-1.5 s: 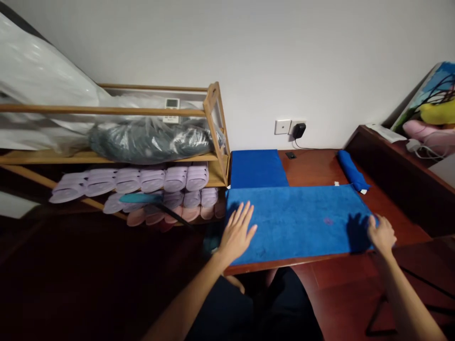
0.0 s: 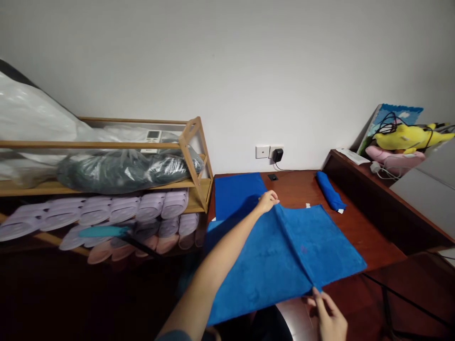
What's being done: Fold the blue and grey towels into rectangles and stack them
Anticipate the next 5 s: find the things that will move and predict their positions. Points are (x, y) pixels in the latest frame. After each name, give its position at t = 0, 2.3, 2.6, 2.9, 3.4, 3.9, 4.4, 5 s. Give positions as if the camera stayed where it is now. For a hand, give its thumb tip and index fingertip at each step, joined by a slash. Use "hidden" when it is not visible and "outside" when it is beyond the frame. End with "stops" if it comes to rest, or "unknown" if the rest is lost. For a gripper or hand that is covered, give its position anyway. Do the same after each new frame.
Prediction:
light blue towel: (284, 256) outside (255, 292) (254, 265) (252, 253) (248, 252) (249, 252) (250, 255)
dark blue towel: (238, 193) (238, 193) (238, 193) (238, 193) (238, 193) (233, 196) (210, 196) (210, 196)
left hand: (281, 199)/(279, 197) outside (208, 245)/(201, 241) (221, 221)/(218, 223) (232, 218)/(227, 209) (226, 209)/(223, 198) (230, 215)/(229, 202) (226, 236)/(230, 221)
right hand: (314, 291)/(313, 298) (409, 290)/(394, 261) (309, 223)/(311, 229) (283, 211)/(284, 216) (268, 219)/(270, 211) (259, 219)/(261, 212) (264, 225)/(265, 211) (266, 225)/(263, 215)

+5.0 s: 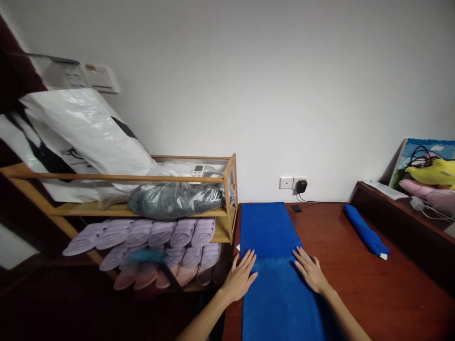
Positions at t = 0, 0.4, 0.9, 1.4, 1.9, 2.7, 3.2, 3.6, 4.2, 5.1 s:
light blue towel: (283, 300) (284, 298) (280, 295) (279, 309) (280, 322) (284, 294) (274, 254) (273, 256) (272, 269) (273, 269)
left hand: (257, 271)/(260, 254) (249, 261)/(250, 259) (251, 257)/(252, 243) (254, 287)/(254, 264) (243, 297)/(243, 294) (228, 243)/(229, 243) (244, 209)/(242, 212) (250, 218)/(246, 209) (257, 264)/(258, 246) (276, 310)/(281, 283)
right hand: (297, 263)/(293, 251) (304, 258)/(304, 255) (297, 252)/(291, 241) (299, 278)/(295, 261) (312, 293)/(311, 285) (345, 239)/(342, 237) (309, 211)/(312, 219) (287, 222)/(291, 213) (280, 262)/(284, 246) (358, 248)/(360, 241)

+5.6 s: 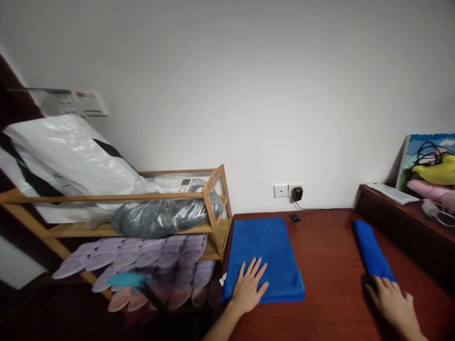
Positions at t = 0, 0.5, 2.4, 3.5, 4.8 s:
dark blue towel: (373, 254) hidden outside outside outside
left hand: (267, 284)/(268, 264) (263, 277)/(267, 261) outside outside outside

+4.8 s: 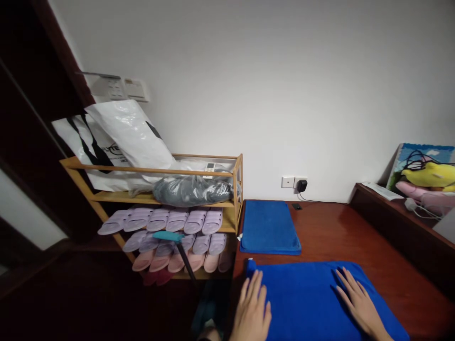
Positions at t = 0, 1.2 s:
dark blue towel: (313, 303) (303, 299)
left hand: (266, 305)/(270, 286) (232, 278)/(229, 271)
right hand: (336, 293)/(335, 272) (362, 270)/(363, 263)

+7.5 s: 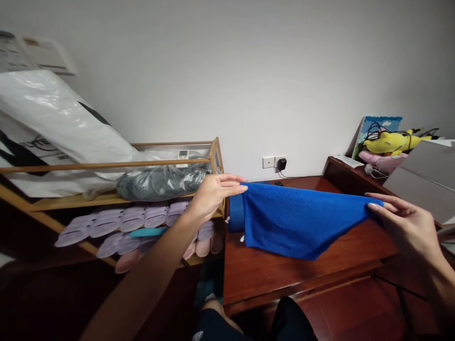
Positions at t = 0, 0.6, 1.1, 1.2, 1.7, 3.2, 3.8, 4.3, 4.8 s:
dark blue towel: (299, 218) (282, 249) (268, 266) (267, 269) (265, 253) (261, 249) (264, 255) (265, 259) (261, 262)
left hand: (248, 188)/(245, 181) (213, 222)/(210, 211) (196, 249)/(187, 251) (205, 238)/(199, 239) (231, 212)/(230, 214) (254, 268)/(251, 248) (254, 283)/(251, 259) (255, 297)/(252, 272) (245, 287)/(247, 271)
right hand: (370, 205)/(368, 195) (362, 218)/(357, 208) unknown

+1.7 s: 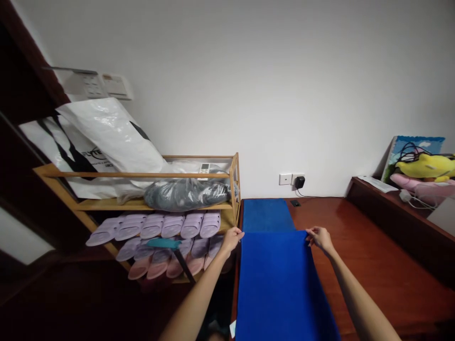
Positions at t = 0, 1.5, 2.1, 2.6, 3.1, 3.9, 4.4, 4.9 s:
dark blue towel: (281, 286) (277, 279) (280, 288) (281, 293) (277, 296) (276, 274) (273, 274) (280, 292)
left hand: (246, 230)/(244, 232) (268, 302)/(266, 277) (268, 323)/(266, 292) outside/(266, 308) (257, 326)/(260, 305) (246, 245)/(244, 243) (246, 244)/(247, 244) (250, 269)/(245, 273)
right hand: (305, 227)/(307, 234) (284, 290)/(284, 266) (297, 303)/(297, 277) (300, 317)/(301, 290) (311, 302)/(307, 283) (304, 246)/(305, 246) (297, 250)/(297, 247) (312, 272)/(314, 274)

